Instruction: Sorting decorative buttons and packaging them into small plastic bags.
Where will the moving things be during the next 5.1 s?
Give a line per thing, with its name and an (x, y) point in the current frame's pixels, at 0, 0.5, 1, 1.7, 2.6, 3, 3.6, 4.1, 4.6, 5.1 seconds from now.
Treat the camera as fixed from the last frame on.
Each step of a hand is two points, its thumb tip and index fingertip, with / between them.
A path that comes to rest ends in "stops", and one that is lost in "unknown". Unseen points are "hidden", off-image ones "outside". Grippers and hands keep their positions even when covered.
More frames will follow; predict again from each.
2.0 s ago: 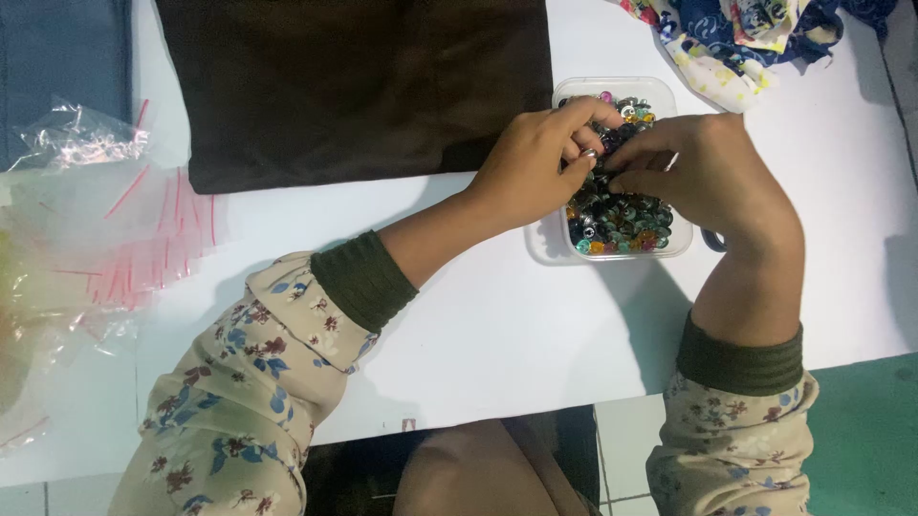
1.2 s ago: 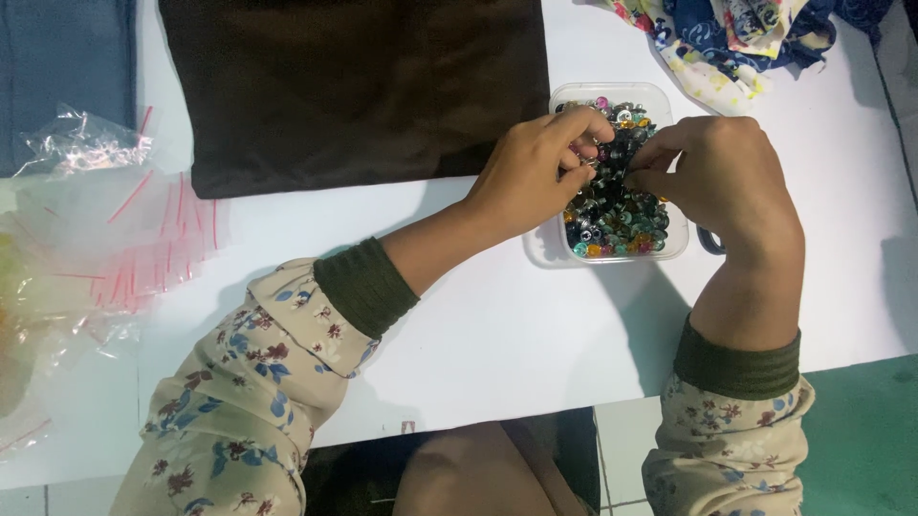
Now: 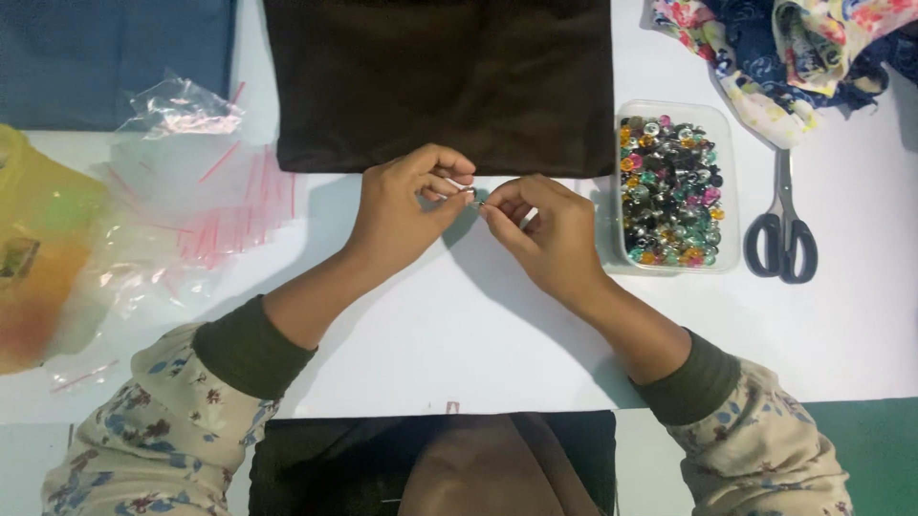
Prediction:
dark round button: (469, 191) (437, 193) stops
dark round button: (479, 204) (447, 195) (448, 198) stops
left hand: (465, 197)/(469, 173) (427, 200)/(438, 169) (432, 191)/(445, 172) (626, 157)/(651, 142) (646, 171)/(664, 175) (641, 138)/(665, 117) (657, 153)/(663, 137) (650, 152)/(657, 148) (645, 245)/(674, 175) (647, 172)/(674, 155)
right hand: (483, 207)/(489, 203) (459, 195)/(456, 194) (464, 200)/(461, 195) (709, 128)/(699, 119) (708, 173)/(686, 164) (709, 149)/(704, 131) (673, 149)/(665, 130) (680, 167)/(672, 152) (683, 249)/(679, 175) (696, 194)/(683, 152)

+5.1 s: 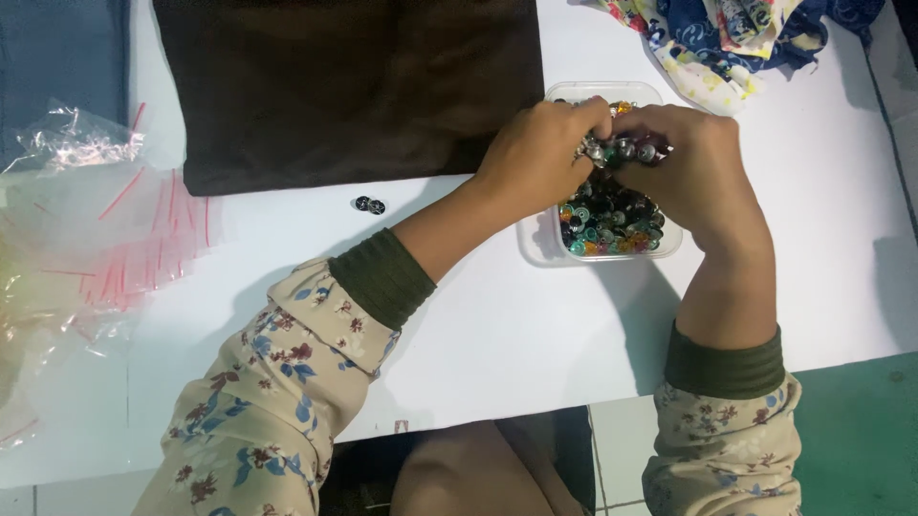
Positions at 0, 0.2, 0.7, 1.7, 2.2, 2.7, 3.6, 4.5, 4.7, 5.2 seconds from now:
smoky silver button: hidden hidden hidden hidden hidden hidden (454, 191) (358, 220) (362, 220) (373, 219)
left hand: (575, 155)/(599, 136) (585, 139)/(606, 128) (604, 140)/(624, 125) (573, 177)/(581, 189) (589, 170)/(591, 175) (583, 189)/(580, 190) (458, 206)/(453, 187) (345, 237)/(338, 204) (354, 226)/(344, 203) (532, 177)/(524, 181)
right hand: (625, 174)/(606, 131) (613, 151)/(615, 126) (629, 137)/(623, 110) (627, 198)/(626, 183) (620, 202)/(615, 184) (610, 200)/(596, 189) (579, 120)/(584, 125) (374, 220)/(377, 216) (385, 227)/(378, 213) (596, 131)/(591, 127)

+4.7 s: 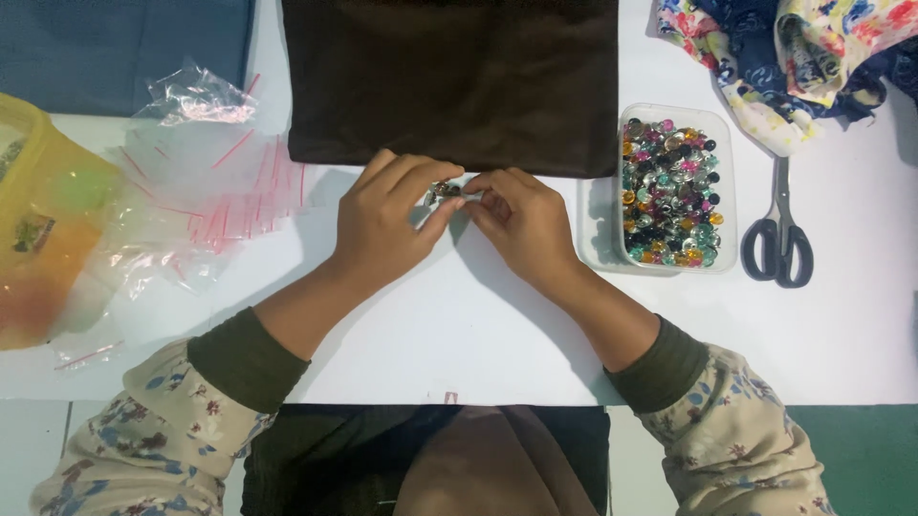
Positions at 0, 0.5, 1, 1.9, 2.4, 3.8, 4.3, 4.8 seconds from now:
smoky silver button: hidden hidden hidden (531, 196) (452, 205) (459, 211) stops
left hand: (458, 198)/(457, 175) (621, 177)/(614, 179) (639, 183)/(638, 171) (488, 179)/(489, 170) (413, 207)/(419, 187) (624, 176)/(650, 177) (655, 161)/(640, 187) (640, 162)/(652, 173)
right hand: (472, 208)/(470, 193) (683, 144)/(678, 141) (657, 202)/(652, 179) (536, 199)/(539, 191) (460, 213)/(457, 204) (685, 202)/(682, 195) (682, 215)/(671, 206) (679, 225)/(667, 216)

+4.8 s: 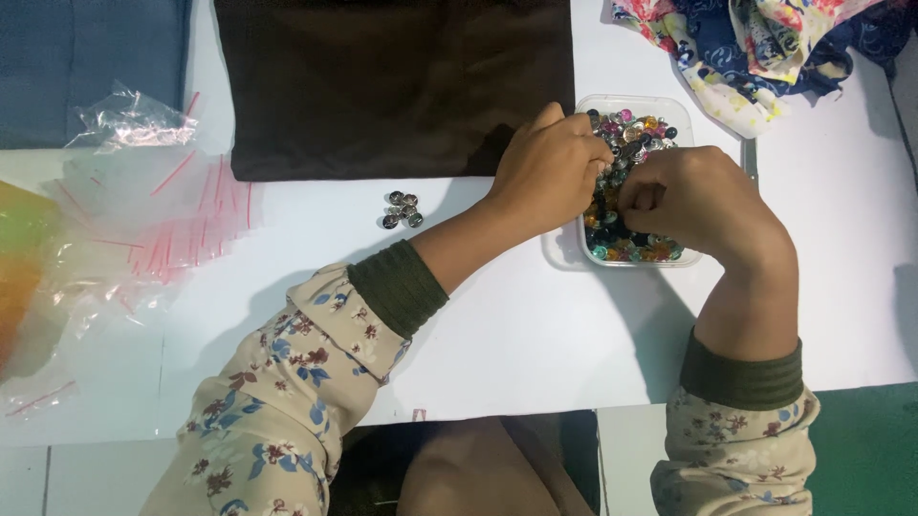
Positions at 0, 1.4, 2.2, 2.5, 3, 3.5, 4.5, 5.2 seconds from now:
small clear zip bag: hidden hidden hidden hidden hidden (163, 231) (276, 161) (260, 185)
left hand: (593, 157)/(607, 167) (372, 247)/(372, 244) (71, 304)/(44, 276) (86, 307)/(63, 273) (148, 253)/(136, 215) (123, 219)/(123, 229) (283, 174)/(281, 172) (296, 190)/(259, 188)
right hand: (637, 219)/(625, 210) (402, 234)/(400, 229) (200, 298)/(179, 301) (170, 249)/(121, 228) (184, 232)/(162, 225) (197, 230)/(170, 223) (257, 146)/(235, 104) (240, 183)/(234, 179)

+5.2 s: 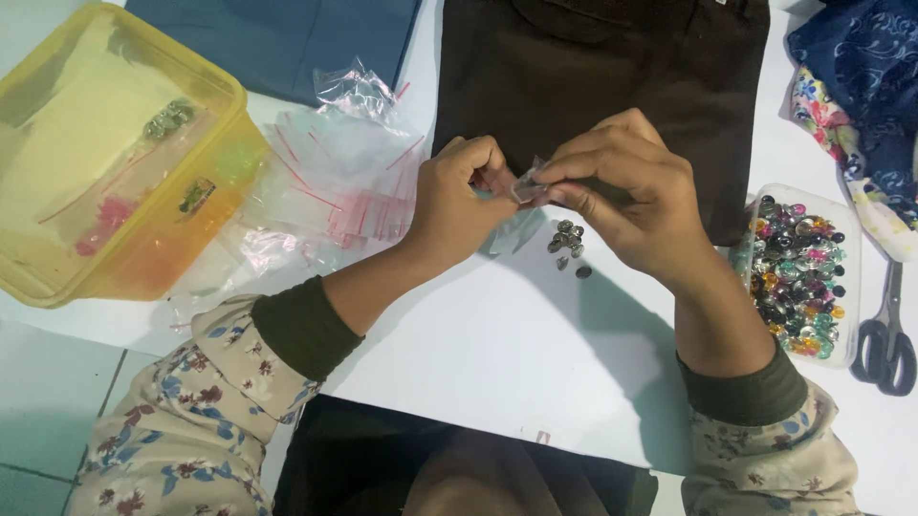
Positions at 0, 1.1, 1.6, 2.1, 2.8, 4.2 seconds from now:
small clear zip bag: (525, 189) (522, 189) (516, 170) (527, 201) (524, 186) (527, 197)
smoky silver button: (562, 262) (562, 262) (569, 260) (562, 191) hidden hidden
left hand: (523, 198)/(502, 189) (548, 210)/(541, 174) (545, 196)/(531, 148) (557, 234)/(549, 179) (548, 211)/(536, 167) (548, 221)/(541, 177)
right hand: (542, 188)/(538, 183) (588, 173)/(590, 156) (568, 269)/(568, 269) (565, 197)/(575, 180) (561, 247)/(562, 247) (566, 238)/(574, 230)

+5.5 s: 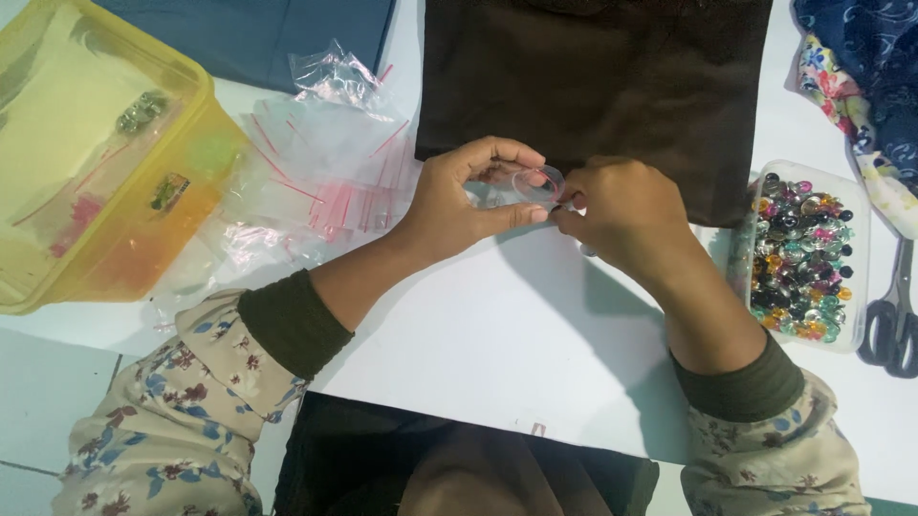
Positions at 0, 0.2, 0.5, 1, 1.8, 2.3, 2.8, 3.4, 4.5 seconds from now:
right hand: (562, 216)/(570, 202) (561, 217)/(566, 208) (580, 159)/(583, 145) (583, 193)/(585, 184) (587, 191)/(594, 178) (592, 177)/(583, 179) (571, 227)/(569, 230) (548, 184)/(559, 175) (571, 172)/(573, 152)

